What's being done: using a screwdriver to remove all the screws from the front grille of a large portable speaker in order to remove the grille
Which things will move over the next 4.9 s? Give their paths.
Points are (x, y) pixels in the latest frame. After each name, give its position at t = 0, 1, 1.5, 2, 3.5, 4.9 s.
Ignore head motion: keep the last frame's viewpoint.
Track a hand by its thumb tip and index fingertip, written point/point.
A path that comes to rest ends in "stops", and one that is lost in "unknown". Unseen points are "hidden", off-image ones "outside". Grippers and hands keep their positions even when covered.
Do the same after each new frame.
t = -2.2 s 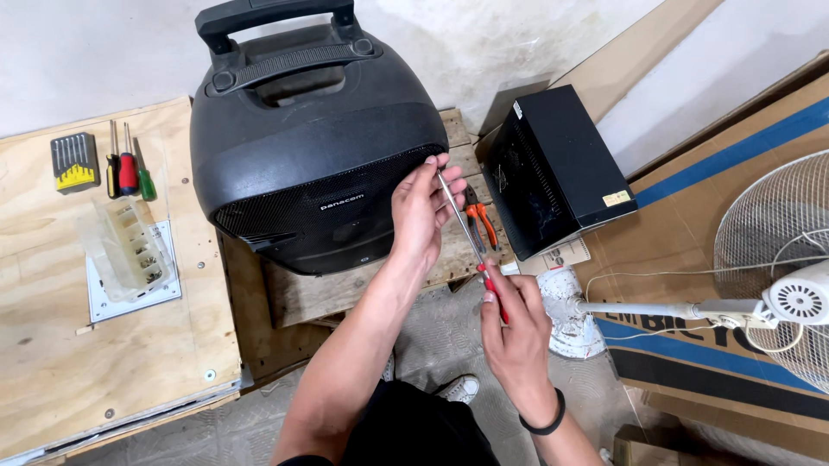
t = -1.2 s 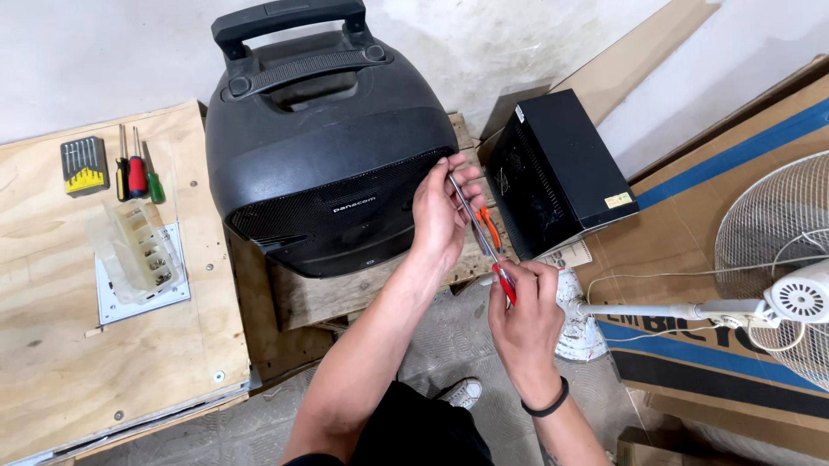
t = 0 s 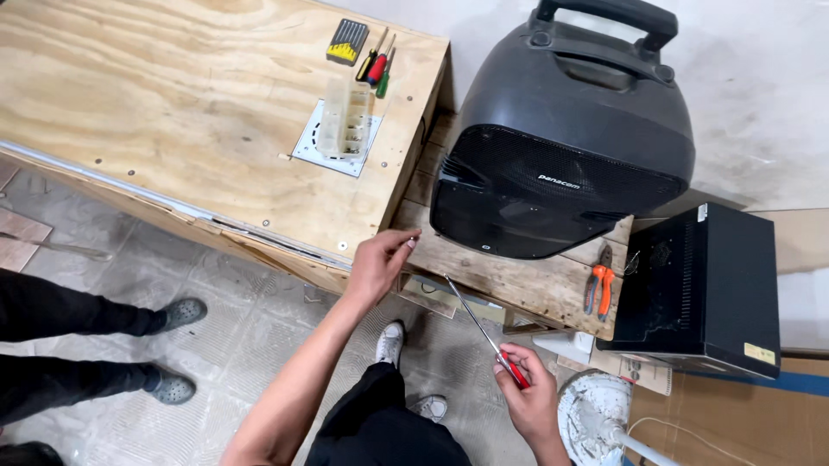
red-handled screwdriver: (492, 343) (432, 273) (429, 267) (441, 271) (437, 265) (434, 260)
left hand: (414, 243)/(420, 233) (363, 152)/(363, 141) (447, 216)/(459, 210) (458, 223)/(470, 210) (451, 215)/(461, 206) (450, 233)/(461, 222)
right hand: (498, 366)/(502, 347) (433, 293)/(439, 281) (429, 293)/(432, 272) (428, 297)/(433, 276) (422, 293)/(430, 274) (418, 284)/(435, 280)

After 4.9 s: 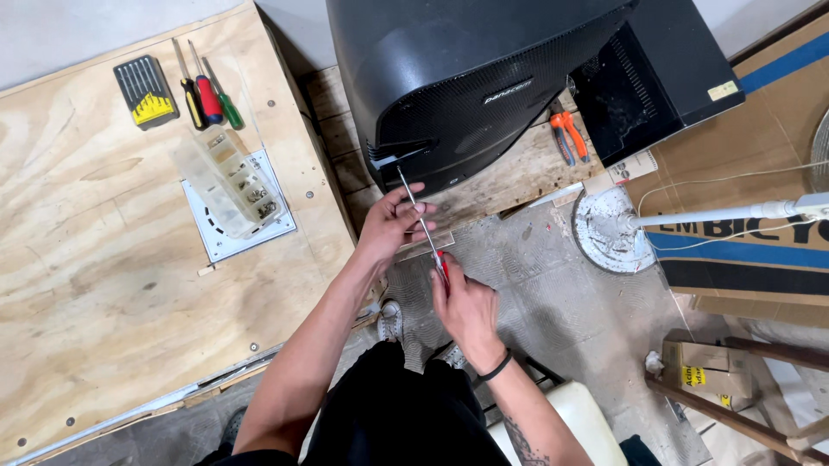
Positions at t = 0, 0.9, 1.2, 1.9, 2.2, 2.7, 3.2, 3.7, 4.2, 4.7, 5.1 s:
right hand: (434, 275)/(444, 257) (440, 273)/(448, 255) (448, 273)/(423, 267) (431, 277)/(440, 258) (434, 275)/(418, 266) (442, 270)/(425, 260) (442, 273)/(418, 272) stops

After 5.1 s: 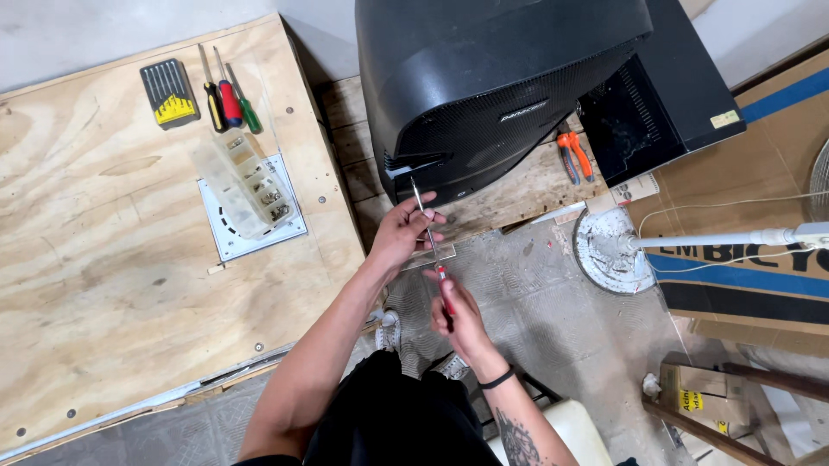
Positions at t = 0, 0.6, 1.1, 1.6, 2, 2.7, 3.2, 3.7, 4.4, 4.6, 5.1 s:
red-handled screwdriver: (435, 254) (435, 254) (436, 252) (435, 251) (433, 254) (439, 249) (438, 250) (444, 251) (444, 263) (449, 282) (439, 307)
small grille screw: hidden hidden hidden hidden hidden hidden (410, 178) (412, 183) (416, 192) (418, 213) hidden
left hand: (429, 213)/(433, 195) (429, 212)/(432, 193) (427, 209)/(430, 191) (428, 208)/(431, 189) (427, 210)/(429, 190) (427, 206)/(428, 185) (421, 197)/(421, 186) (414, 182)/(421, 181) (414, 199)/(429, 199) (417, 221)/(424, 219) (270, 216)/(264, 222)
right hand: (449, 281)/(427, 272) (451, 283)/(427, 278) (452, 280)/(429, 274) (450, 281)/(432, 275) (448, 285)/(425, 276) (444, 281)/(453, 264) (439, 284)/(448, 266) (448, 288)/(459, 267) (447, 291)/(454, 278) (452, 304)/(451, 288) (452, 328)/(448, 315)

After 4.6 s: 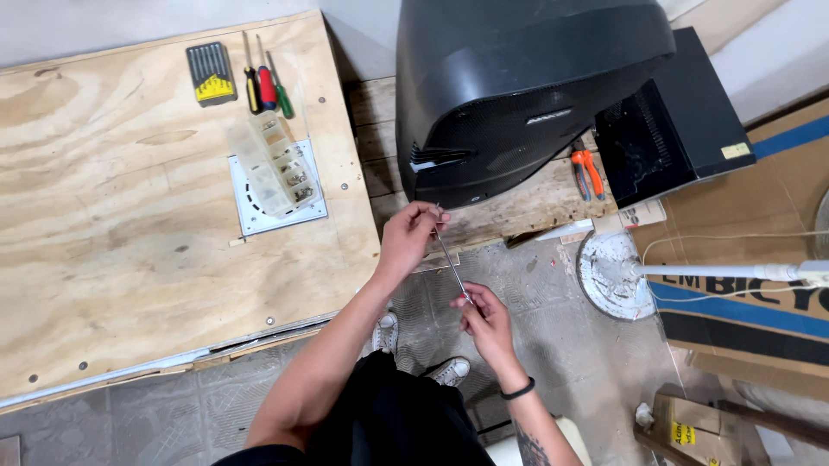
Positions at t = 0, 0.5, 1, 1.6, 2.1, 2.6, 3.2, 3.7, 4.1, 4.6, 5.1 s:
red-handled screwdriver: (459, 278) (447, 302) (446, 297) (528, 308) (584, 254) (580, 209) (585, 209) stops
left hand: (436, 213)/(443, 212) (298, 194)/(291, 199) (344, 221)/(343, 209) (526, 268)/(522, 241) (576, 221)/(568, 194) (583, 179)/(570, 150) (590, 178)/(579, 147) (587, 175)/(575, 147) (574, 169)/(571, 155) (575, 171)/(575, 160) (579, 176)/(573, 159)
right hand: (460, 300)/(460, 285) (457, 324)/(454, 312) (455, 320)/(450, 306) (553, 344)/(524, 334) (600, 282)/(575, 269) (590, 237)/(575, 221) (599, 236)/(580, 222) (598, 232)/(582, 218) (610, 225)/(571, 220) (602, 227)/(572, 222) (581, 242)/(580, 222)

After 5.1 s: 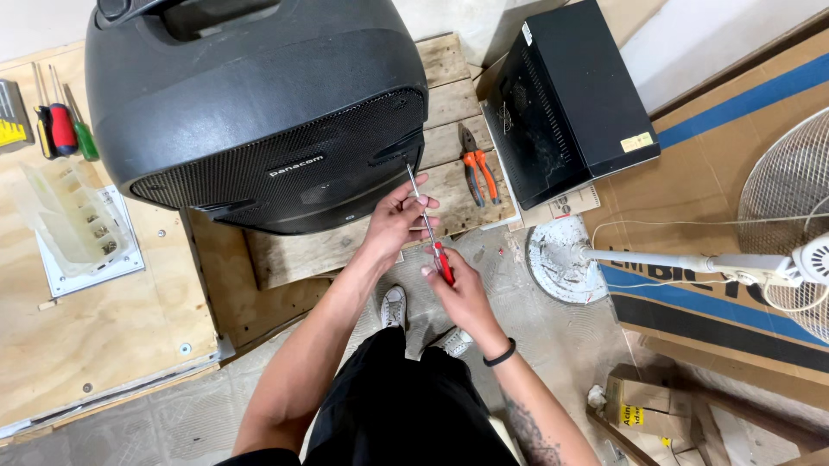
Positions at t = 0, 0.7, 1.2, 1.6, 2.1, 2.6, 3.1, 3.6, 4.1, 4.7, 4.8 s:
right hand: (421, 278)/(424, 253) (445, 263)/(413, 260) (451, 261)/(424, 252) (435, 269)/(445, 256) (432, 271)/(443, 258) (440, 262)/(423, 263) (439, 268)/(416, 259) (423, 280)/(427, 253) (434, 270)/(443, 250) (439, 269)/(428, 252) (445, 266)/(419, 259)

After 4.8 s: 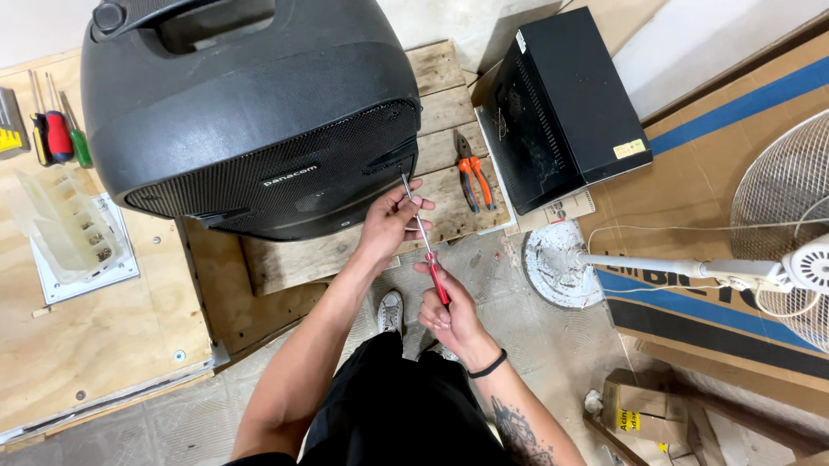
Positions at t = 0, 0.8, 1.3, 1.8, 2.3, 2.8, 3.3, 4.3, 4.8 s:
right hand: (442, 272)/(416, 265) (429, 278)/(438, 263) (428, 278)/(439, 265) (429, 277)/(441, 263) (427, 278)/(437, 267) (426, 276)/(435, 263) (430, 279)/(414, 280) (442, 275)/(420, 270) (442, 276)/(423, 269)

